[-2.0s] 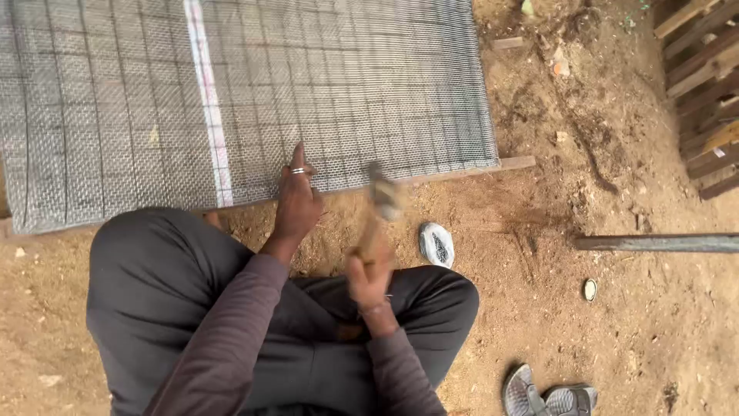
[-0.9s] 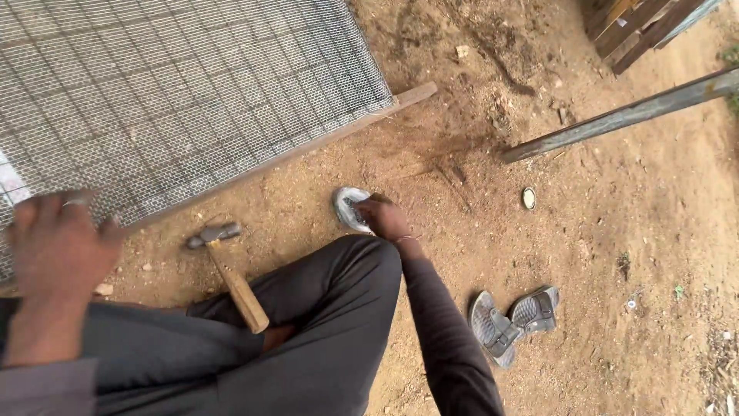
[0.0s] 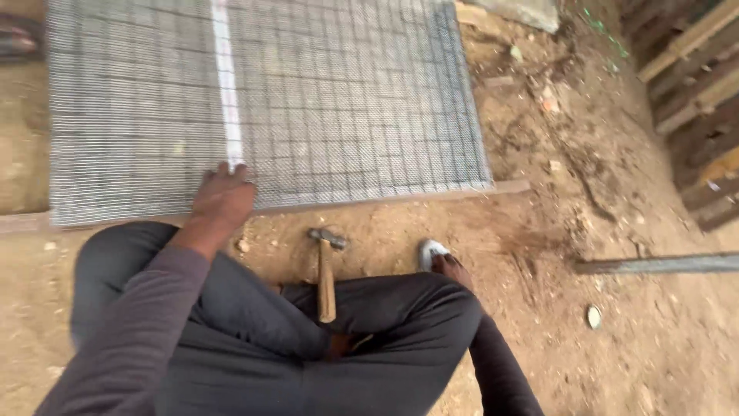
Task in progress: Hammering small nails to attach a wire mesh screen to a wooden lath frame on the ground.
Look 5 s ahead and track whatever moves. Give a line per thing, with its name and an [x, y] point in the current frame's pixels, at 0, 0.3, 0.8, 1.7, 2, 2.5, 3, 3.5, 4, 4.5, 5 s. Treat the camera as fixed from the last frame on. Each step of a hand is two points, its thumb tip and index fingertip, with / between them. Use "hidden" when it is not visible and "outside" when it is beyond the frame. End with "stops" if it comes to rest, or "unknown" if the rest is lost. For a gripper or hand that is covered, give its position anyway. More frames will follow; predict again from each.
ball-peen hammer with wooden handle: [327, 273] [327, 273] [327, 273] [327, 273] [327, 273] [327, 273] [327, 273] [297, 286] [333, 262] [293, 222] [285, 211]
left hand: [240, 200]/[244, 194] [232, 208]/[234, 205] [225, 199]/[230, 196] [217, 212]/[225, 198] [223, 218]/[230, 204] [231, 215]/[237, 210] [239, 207]/[241, 206] [244, 204]/[243, 204] [242, 204]/[242, 204] [249, 205]/[247, 206] [248, 206]/[246, 204]
right hand: [431, 269]/[434, 258] [436, 264]/[435, 249] [471, 276]/[466, 273] [306, 200]/[303, 196] [251, 201]/[250, 195] [250, 200]/[249, 195] [250, 201]/[241, 194] [280, 236]/[276, 226] [323, 258]/[319, 253] [276, 247]/[278, 243] [273, 240]/[277, 226]

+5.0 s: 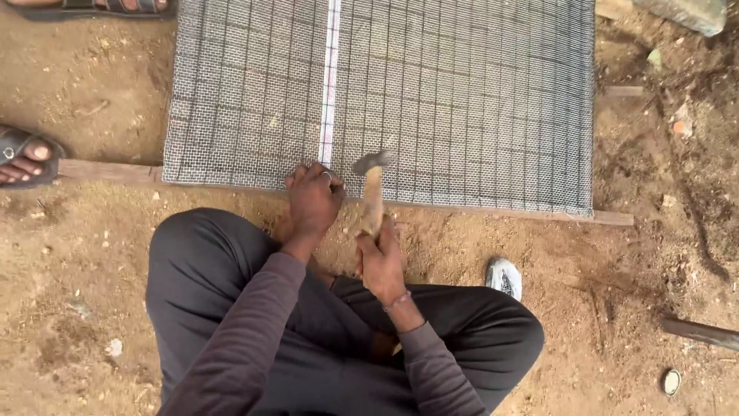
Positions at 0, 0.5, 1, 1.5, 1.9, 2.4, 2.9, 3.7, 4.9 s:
ball-peen hammer with wooden handle: [372, 202] [404, 179] [426, 179] [421, 189] [404, 194] [395, 199] [372, 206] [398, 201] [386, 258]
left hand: [339, 190]/[337, 187] [336, 196]/[326, 173] [310, 207]/[318, 185] [315, 199]/[317, 186] [314, 202]/[317, 185] [321, 202]/[321, 194] [320, 198]/[322, 190] [322, 197]/[322, 187] [323, 195]/[322, 182]
right hand: [361, 235]/[366, 220] [381, 219]/[385, 201] [389, 223]/[400, 198] [395, 234]/[394, 221] [373, 236]/[376, 221] [375, 232]/[380, 220] [367, 234]/[365, 237] [372, 235]/[371, 227] [381, 289]/[386, 286]

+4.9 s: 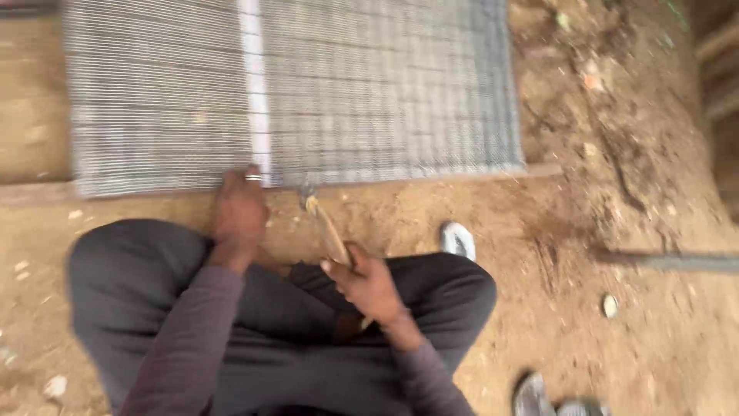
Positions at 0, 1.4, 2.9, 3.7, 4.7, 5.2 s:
ball-peen hammer with wooden handle: [329, 235] [491, 359] [446, 313] hidden hidden hidden
left hand: [256, 184]/[253, 171] [250, 228]/[242, 182] unknown
right hand: [328, 265]/[334, 261] [498, 358]/[486, 350] [471, 249]/[472, 250] [405, 280]/[411, 258] unknown

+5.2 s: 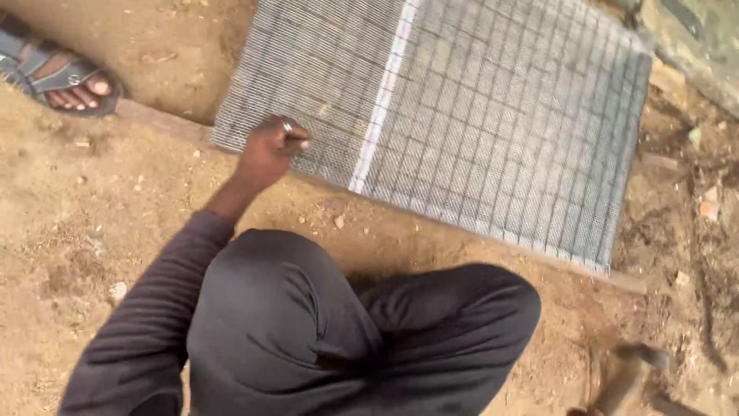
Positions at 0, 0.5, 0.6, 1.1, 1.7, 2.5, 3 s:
ball-peen hammer with wooden handle: hidden [568, 325] [554, 316] [543, 330] [516, 302] [346, 195] [318, 175]
left hand: [304, 146]/[304, 139] [306, 159]/[308, 156] [304, 155]/[304, 152] [296, 150]/[297, 148] [291, 156]/[295, 154] [289, 161]/[285, 130] [290, 161]/[285, 137]

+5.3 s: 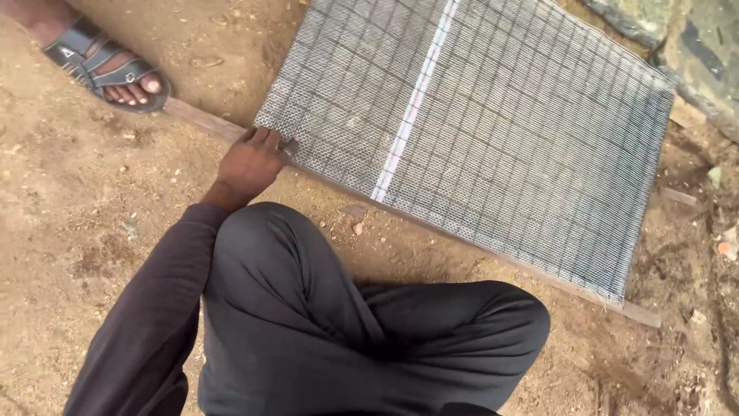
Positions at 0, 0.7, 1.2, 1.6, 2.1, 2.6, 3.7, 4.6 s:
ball-peen hammer with wooden handle: hidden hidden [581, 341] [384, 229] [374, 197] [383, 203] [364, 200] [382, 208]
left hand: [278, 158]/[293, 142] [286, 162]/[299, 145] [283, 163]/[300, 142] [286, 166]/[302, 145] [290, 168]/[303, 146] [289, 170]/[303, 149] stops

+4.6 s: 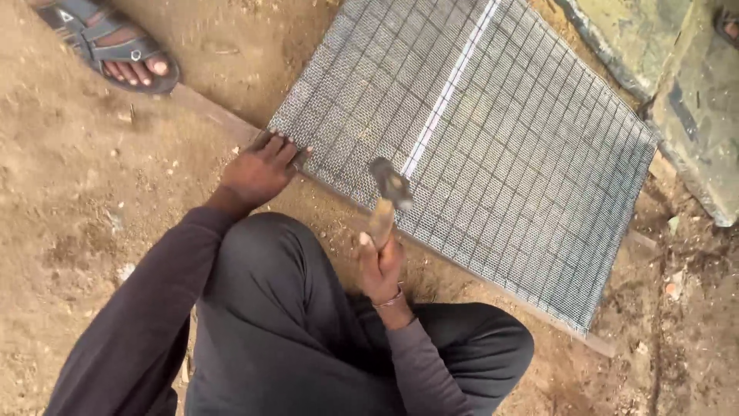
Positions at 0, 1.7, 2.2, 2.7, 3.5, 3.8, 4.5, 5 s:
ball-peen hammer with wooden handle: [383, 217] [345, 293] stops
right hand: [364, 237]/[360, 225] [501, 395]/[508, 384] [505, 385]/[512, 375] [516, 391]/[517, 392] [381, 351]/[364, 336] [355, 301]/[361, 288] [345, 295]/[356, 282] [346, 298]/[358, 285]

